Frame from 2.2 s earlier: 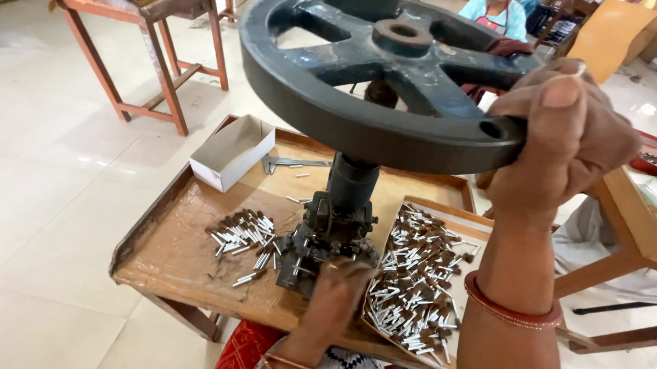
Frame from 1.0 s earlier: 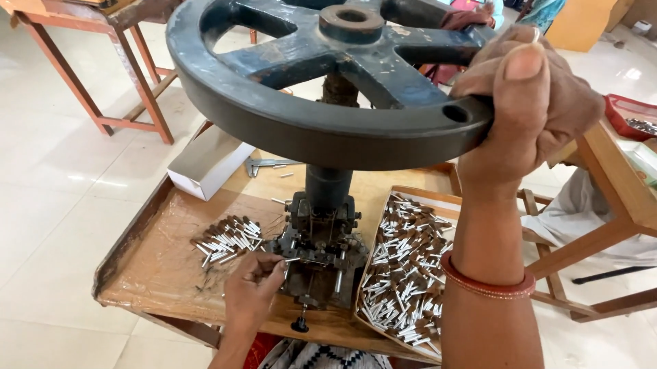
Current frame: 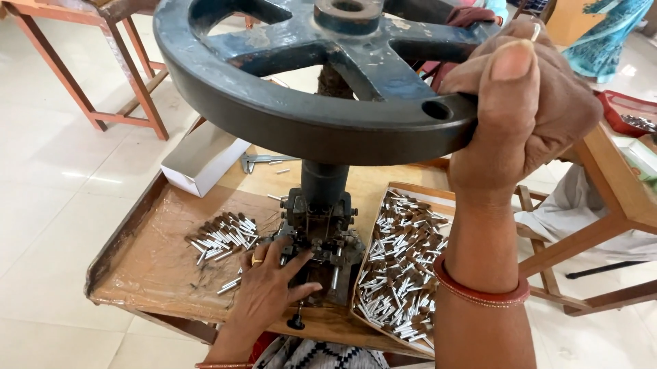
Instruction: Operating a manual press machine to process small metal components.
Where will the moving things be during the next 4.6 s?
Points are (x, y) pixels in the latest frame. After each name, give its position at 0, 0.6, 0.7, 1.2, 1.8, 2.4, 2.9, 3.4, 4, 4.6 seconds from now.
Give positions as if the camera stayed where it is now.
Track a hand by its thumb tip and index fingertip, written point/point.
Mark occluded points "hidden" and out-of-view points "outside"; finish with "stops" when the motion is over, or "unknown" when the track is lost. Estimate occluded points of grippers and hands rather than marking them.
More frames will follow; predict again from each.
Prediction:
blue spoked press flywheel: (347, 18) (316, 23) (336, 23) (346, 24) (343, 22) (349, 23) (356, 21) (334, 26) (359, 3) (330, 14)
small silver ferrule with brown bristles: hidden hidden hidden hidden (230, 284) (230, 284) (230, 284) (230, 284) (239, 272) (297, 254)
left hand: (319, 289)/(307, 252) (319, 268)/(307, 257) (319, 263)/(312, 250) (245, 282)/(240, 287) (303, 262)/(297, 260) (318, 291)/(310, 258) (314, 292)/(308, 254) (319, 271)/(312, 258) (242, 275)/(240, 275) (308, 262)/(294, 253)
right hand: (517, 68)/(457, 93) (261, 80)/(313, 121) (446, 84)/(417, 111) (434, 72)/(405, 105) (513, 71)/(453, 99) (519, 74)/(456, 103) (531, 71)/(467, 105) (350, 96)/(366, 125) (463, 54)/(423, 90) (515, 52)/(452, 92)

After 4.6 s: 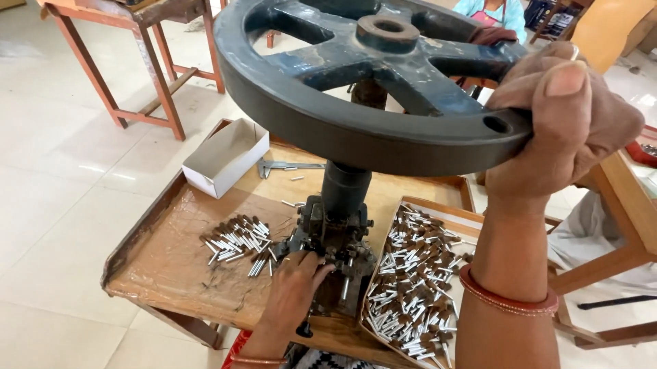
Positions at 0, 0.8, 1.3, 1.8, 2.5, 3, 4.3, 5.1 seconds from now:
blue spoked press flywheel: (387, 38) (369, 54) hidden hidden (414, 49) (421, 49) (407, 36) (412, 49)
left hand: (332, 270)/(319, 260) (337, 282)/(327, 266) (365, 275)/(373, 270) (261, 275)/(251, 267) (330, 273)/(325, 266) (348, 291)/(336, 261) (261, 266)/(258, 259) (346, 289)/(332, 251)
right hand: (571, 80)/(498, 113) (409, 82)/(414, 129) unknown

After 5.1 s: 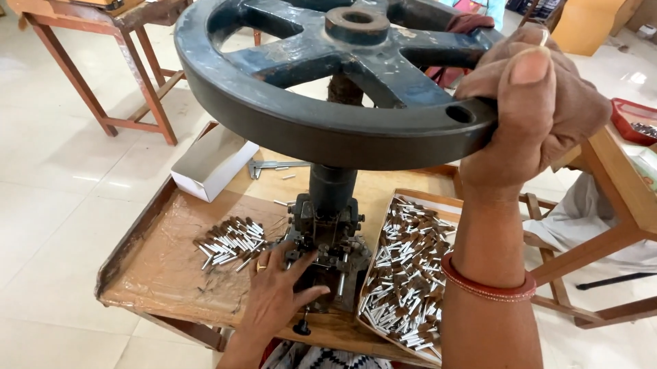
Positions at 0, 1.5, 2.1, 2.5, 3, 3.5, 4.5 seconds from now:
left hand: (325, 287)/(309, 250) (220, 273)/(217, 270) (320, 270)/(307, 257) (320, 291)/(313, 258) (332, 268)/(338, 258) (248, 248)/(249, 235) (329, 299)/(316, 255)

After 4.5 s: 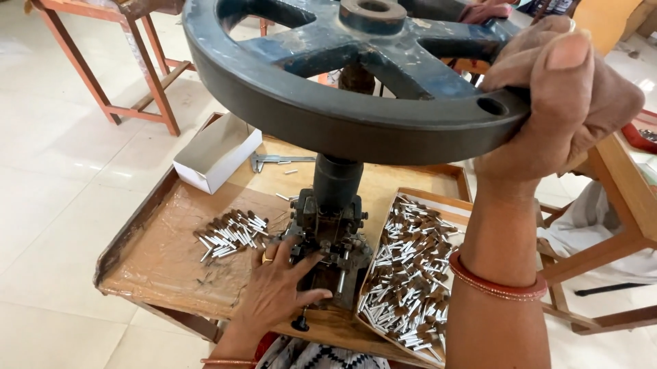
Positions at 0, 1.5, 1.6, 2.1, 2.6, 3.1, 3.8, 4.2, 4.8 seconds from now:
blue spoked press flywheel: (372, 19) hidden (367, 23) (355, 16) (366, 19) (365, 14) (361, 21) (368, 21) (361, 25)
small silver ferrule with brown bristles: hidden hidden hidden (232, 236) hidden hidden (253, 240) (304, 263) hidden
left hand: (331, 296)/(318, 251) (261, 271)/(247, 269) (259, 273)/(247, 268) (236, 245)/(236, 229) (238, 239)/(240, 234) (245, 242)/(247, 238) (247, 251)/(250, 238) (298, 270)/(297, 264) (321, 294)/(312, 253)

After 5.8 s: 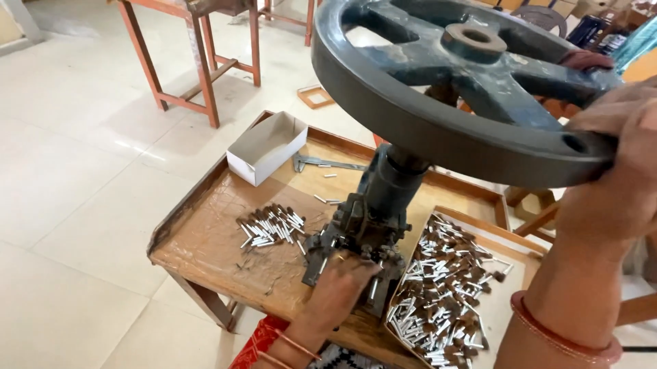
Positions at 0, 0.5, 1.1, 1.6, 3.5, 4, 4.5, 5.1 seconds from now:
blue spoked press flywheel: (472, 46) (483, 52) (500, 62) (519, 57) hidden (491, 50) (510, 61) (527, 65)
small silver ferrule with brown bristles: (300, 245) (301, 248) (303, 251) (357, 262) hidden hidden hidden hidden
small silver ferrule with brown bristles: hidden hidden hidden hidden (285, 256) (341, 259) hidden hidden
left hand: (368, 274)/(382, 267) (305, 255)/(308, 241) (296, 263)/(293, 255) (364, 262)/(357, 259) (275, 260)/(277, 253) (331, 266)/(331, 261) (370, 284)/(362, 251) (374, 279)/(368, 261)

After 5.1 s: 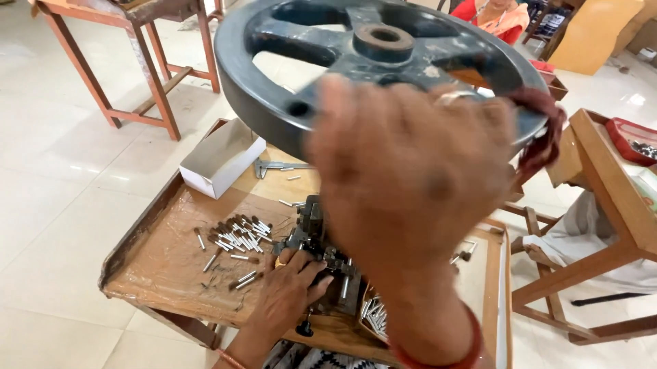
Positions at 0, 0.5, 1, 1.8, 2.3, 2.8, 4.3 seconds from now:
blue spoked press flywheel: (383, 46) (358, 46) (365, 46) (391, 45) (389, 35) (387, 49) (385, 55)
small silver ferrule with brown bristles: (243, 258) (243, 258) (271, 258) (322, 259) hidden hidden hidden
left hand: (330, 280)/(322, 262) (354, 283)/(375, 278) (225, 266)/(226, 257) (326, 287)/(317, 257) (330, 288)/(323, 260) (330, 278)/(325, 262) (325, 285)/(312, 254)
right hand: (324, 80)/(354, 144) (487, 101)/(441, 133) (486, 110)/(442, 130) (522, 97)/(456, 117) (528, 111)/(464, 127) (493, 118)/(446, 143) (541, 117)/(473, 145)

